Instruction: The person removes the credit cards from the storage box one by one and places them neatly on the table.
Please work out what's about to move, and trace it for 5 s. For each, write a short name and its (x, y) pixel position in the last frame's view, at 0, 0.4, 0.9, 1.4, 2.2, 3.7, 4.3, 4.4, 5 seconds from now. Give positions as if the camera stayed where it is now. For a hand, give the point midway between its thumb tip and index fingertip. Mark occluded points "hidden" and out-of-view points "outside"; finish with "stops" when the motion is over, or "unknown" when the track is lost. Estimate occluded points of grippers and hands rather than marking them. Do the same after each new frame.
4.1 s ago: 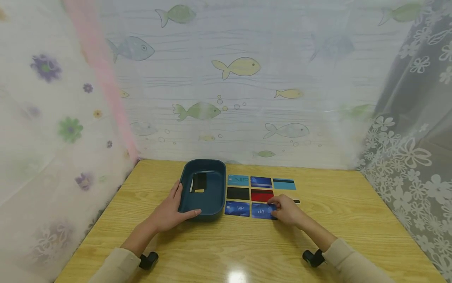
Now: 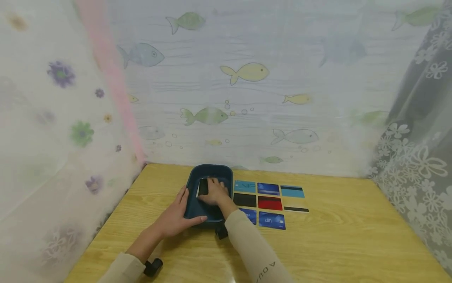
black credit card: (205, 186) (206, 184) (205, 186) (204, 187) (204, 185) (219, 186) (230, 188) (232, 189) (242, 192)
right hand: (201, 185) (204, 183) (203, 185) (206, 185) (206, 182) (222, 180) (233, 182) (234, 182) (246, 188)

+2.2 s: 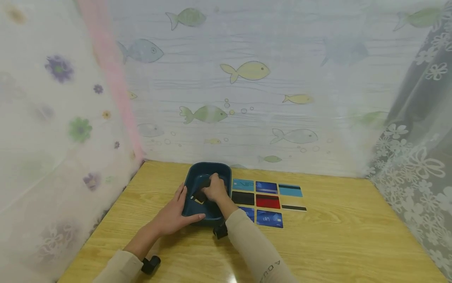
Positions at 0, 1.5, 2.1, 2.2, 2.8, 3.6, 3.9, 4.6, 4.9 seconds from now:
black credit card: (202, 186) (218, 187) (230, 190) (232, 190) (242, 194) (270, 201) (279, 205) (301, 216) (304, 220)
right hand: (204, 183) (221, 181) (232, 183) (233, 183) (245, 189) (272, 196) (282, 200) (303, 211) (305, 215)

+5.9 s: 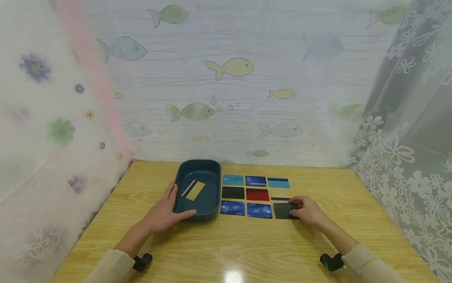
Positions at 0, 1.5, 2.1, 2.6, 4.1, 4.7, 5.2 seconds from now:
right hand: (287, 208) (281, 204) (248, 192) (223, 186) (189, 186) (191, 186) (193, 190)

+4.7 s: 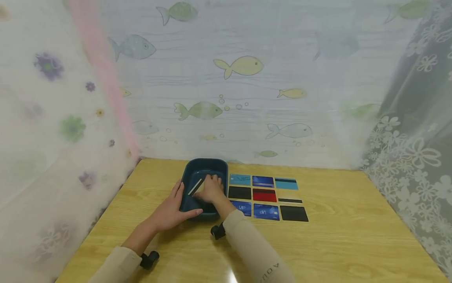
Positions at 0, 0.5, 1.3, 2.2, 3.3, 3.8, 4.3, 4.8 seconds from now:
gold card with black stripe: (198, 188) (198, 190) (199, 190) (203, 182) (228, 177) (234, 180) (242, 189) (242, 212)
right hand: (198, 185) (199, 189) (202, 183) (207, 174) (231, 172) (237, 176) (246, 186) (247, 207)

